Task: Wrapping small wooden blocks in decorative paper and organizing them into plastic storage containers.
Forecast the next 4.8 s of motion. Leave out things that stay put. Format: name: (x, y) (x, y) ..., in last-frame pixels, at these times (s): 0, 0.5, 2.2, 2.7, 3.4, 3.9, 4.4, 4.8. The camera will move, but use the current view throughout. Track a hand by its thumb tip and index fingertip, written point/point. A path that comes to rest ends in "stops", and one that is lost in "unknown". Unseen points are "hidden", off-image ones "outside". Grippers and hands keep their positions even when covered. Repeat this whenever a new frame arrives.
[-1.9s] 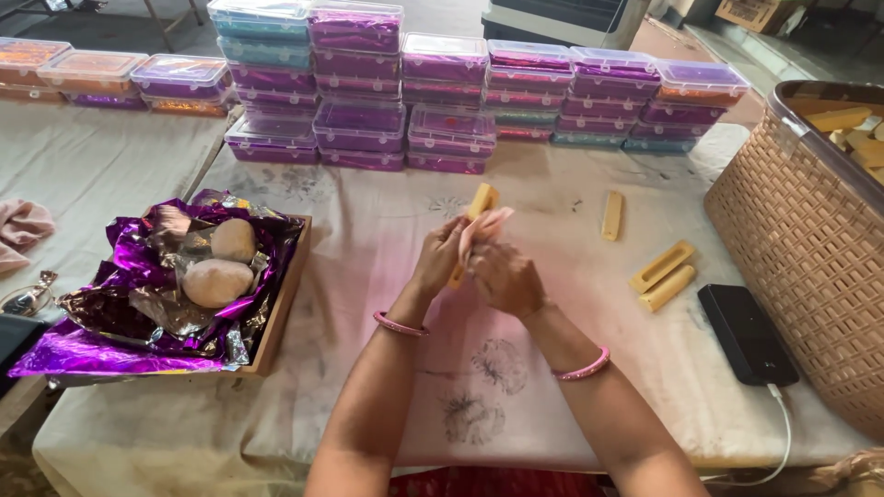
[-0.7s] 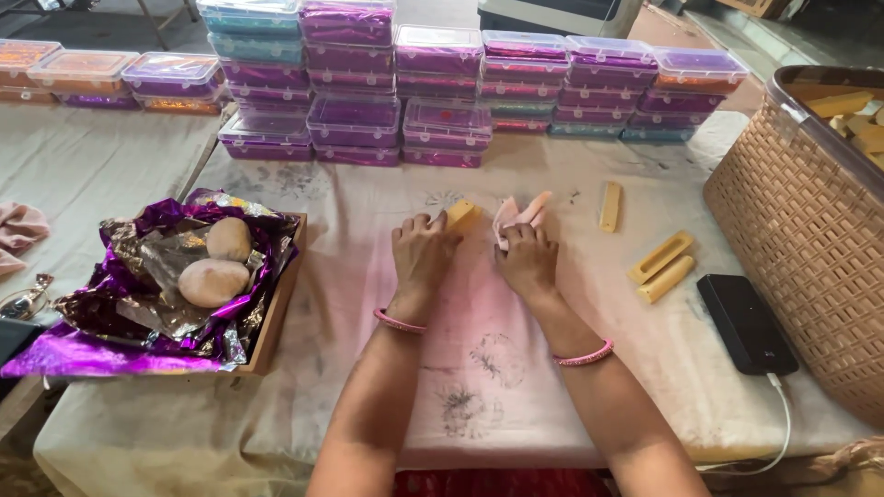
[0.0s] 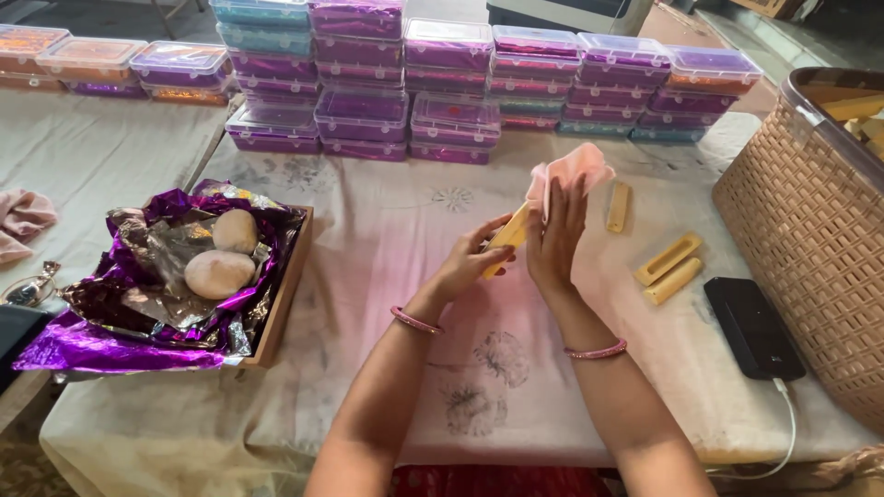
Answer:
long yellow wooden block: (508, 240) (478, 194) (466, 248) (466, 248) (471, 246) (474, 245) (495, 242) (475, 245)
pale pink wiping cloth: (569, 175) (485, 204) (492, 223) (498, 220) (468, 236) (501, 223) (526, 220) (502, 227)
left hand: (508, 247)/(509, 216) (448, 212)/(465, 193) unknown
right hand: (527, 210)/(545, 179) (466, 248)/(464, 217) (478, 236)/(483, 217) (479, 232)/(485, 215) (483, 243)/(486, 223) (492, 233)/(495, 219) (516, 231)/(519, 217) (489, 239)/(494, 227)

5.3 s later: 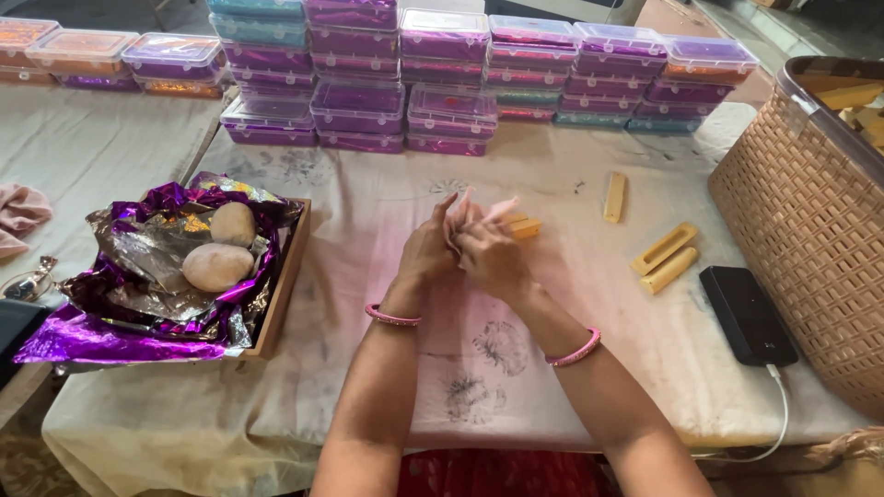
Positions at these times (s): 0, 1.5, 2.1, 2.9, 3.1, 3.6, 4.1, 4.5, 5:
long yellow wooden block: (508, 231) (479, 237) (484, 202) (510, 241) (505, 230) (434, 205) (488, 230) (470, 239) (480, 237)
pale pink wiping cloth: (477, 220) (518, 202) (532, 199) (531, 214) (503, 204) (476, 219) (517, 203) (477, 214) (500, 226)
left hand: (459, 252)/(451, 194) (470, 252)/(464, 200) (477, 225)/(474, 204) (503, 247)/(512, 226) (497, 239)/(497, 212) (428, 201)/(417, 179) (473, 246)/(464, 212) (464, 243)/(440, 188) (467, 251)/(442, 189)
right hand: (464, 244)/(460, 233) (482, 231)/(487, 211) (535, 195)/(527, 194) (554, 191)/(535, 199) (538, 204)/(511, 198) (478, 230)/(475, 211) (527, 218)/(521, 204) (466, 237)/(469, 212) (467, 244)/(460, 220)

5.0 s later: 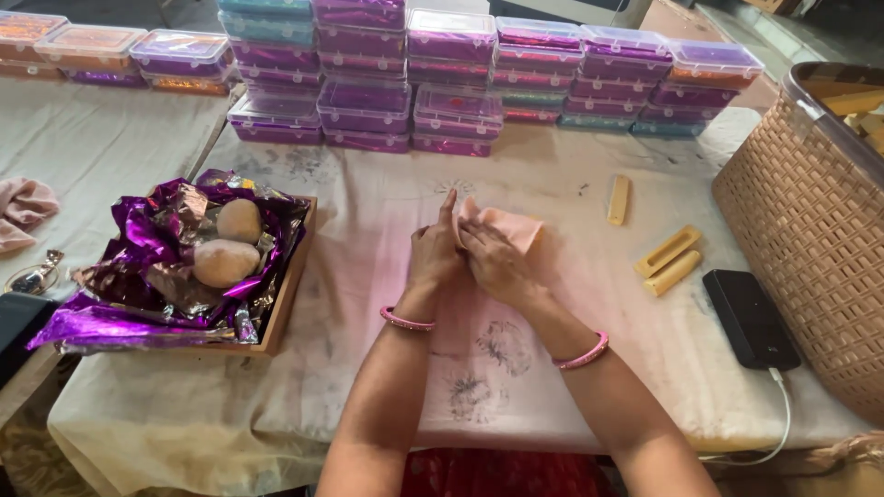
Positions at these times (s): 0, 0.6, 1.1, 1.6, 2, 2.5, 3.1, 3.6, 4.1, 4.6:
long yellow wooden block: (486, 239) (497, 236) (482, 241) (512, 235) (492, 237) (488, 239) (479, 243) (507, 237) (494, 240) (500, 236)
pale pink wiping cloth: (506, 228) (550, 206) (499, 225) (482, 222) (521, 202) (513, 210) (499, 221) (488, 217) (523, 208) (498, 212)
right hand: (472, 246)/(466, 221) (542, 207)/(551, 198) (504, 223)/(504, 219) (465, 243)/(466, 220) (526, 219)/(524, 201) (499, 226)/(499, 206) (487, 230)/(493, 212) (483, 240)/(469, 221) (525, 224)/(516, 218) (475, 239)/(475, 221)

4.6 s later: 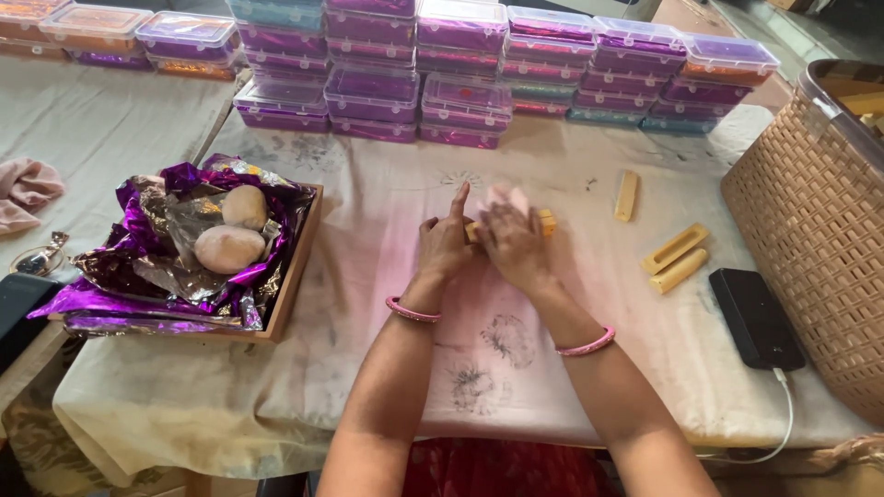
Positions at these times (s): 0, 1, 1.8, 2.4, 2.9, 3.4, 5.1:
long yellow wooden block: (508, 226) (503, 228) (505, 229) (497, 233) (504, 238) (518, 244) (505, 200)
pale pink wiping cloth: (507, 202) (533, 196) (531, 196) (516, 204) (503, 215) (555, 241) (477, 210)
left hand: (479, 245)/(462, 183) (489, 252)/(462, 182) (490, 251)/(464, 181) (485, 250)/(471, 182) (499, 245)/(500, 214) (507, 256)/(520, 223) (463, 224)/(477, 201)
right hand: (482, 228)/(484, 210) (524, 207)/(525, 202) (534, 202)/(531, 191) (512, 215)/(518, 208) (513, 216)/(516, 217) (547, 199)/(536, 214) (447, 267)/(444, 220)

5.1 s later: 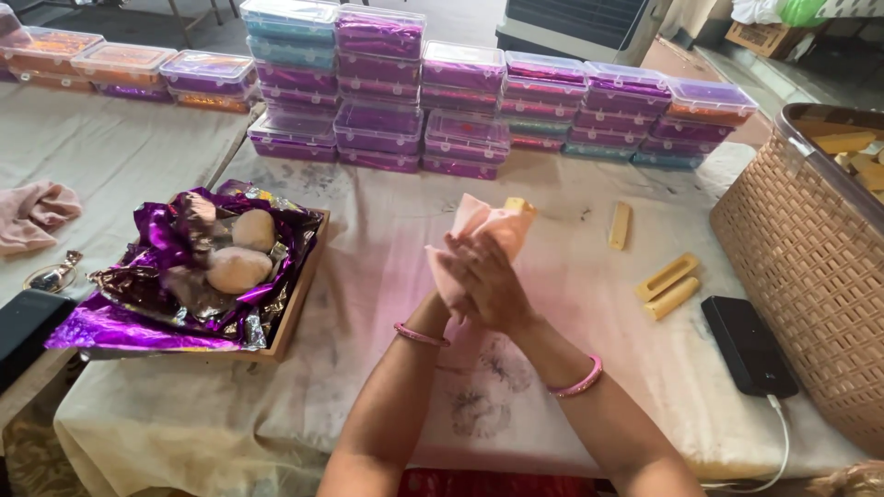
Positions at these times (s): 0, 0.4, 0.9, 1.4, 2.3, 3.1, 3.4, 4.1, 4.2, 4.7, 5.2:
long yellow wooden block: (506, 229) (507, 287) (501, 238) (495, 238) (482, 238) (505, 264) (485, 237) (481, 238) (455, 240) (529, 264) (500, 259)
pale pink wiping cloth: (482, 236) (532, 241) (488, 245) (499, 281) (508, 257) (547, 228) (472, 268) (504, 240) (484, 258) (499, 261) (532, 235)
left hand: (466, 251)/(479, 230) (515, 267)/(526, 265) (499, 257)/(506, 245) (505, 260)/(519, 250) (475, 235)/(491, 232) (503, 258)/(515, 258) (497, 287)/(506, 263) (482, 236)/(476, 217) (460, 227)/(446, 205) (482, 271)/(475, 245) (481, 278)/(463, 226)
right hand: (452, 290)/(450, 245) (543, 226)/(533, 228) (514, 243)/(518, 232) (509, 236)/(509, 216) (532, 232)/(511, 242) (540, 237)/(538, 229) (457, 287)/(451, 271) (508, 242)/(507, 228) (490, 253)/(493, 234) (488, 274)/(484, 252) (526, 247)/(533, 230)

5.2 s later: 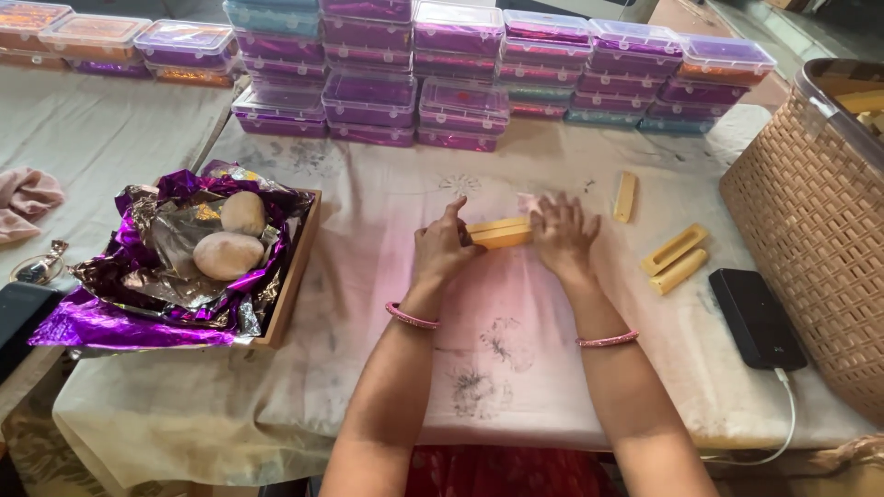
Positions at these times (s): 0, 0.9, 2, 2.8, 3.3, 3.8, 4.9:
long yellow wooden block: (503, 232) (503, 231) (487, 235) (504, 225) (524, 250) (512, 238) (496, 250)
pale pink wiping cloth: (536, 206) (540, 196) (501, 224) (555, 206) (547, 226) (540, 221) (528, 186)
left hand: (484, 253)/(463, 199) (482, 251)/(461, 196) (482, 250)/(476, 205) (502, 242)/(489, 212) (519, 264)/(530, 224) (508, 251)/(518, 218) (497, 225)/(512, 222)
right hand: (530, 219)/(537, 200) (529, 218)/(536, 203) (492, 240)/(499, 215) (559, 195)/(546, 190) (550, 199)/(539, 201) (538, 197)/(524, 205) (525, 210)/(523, 188)

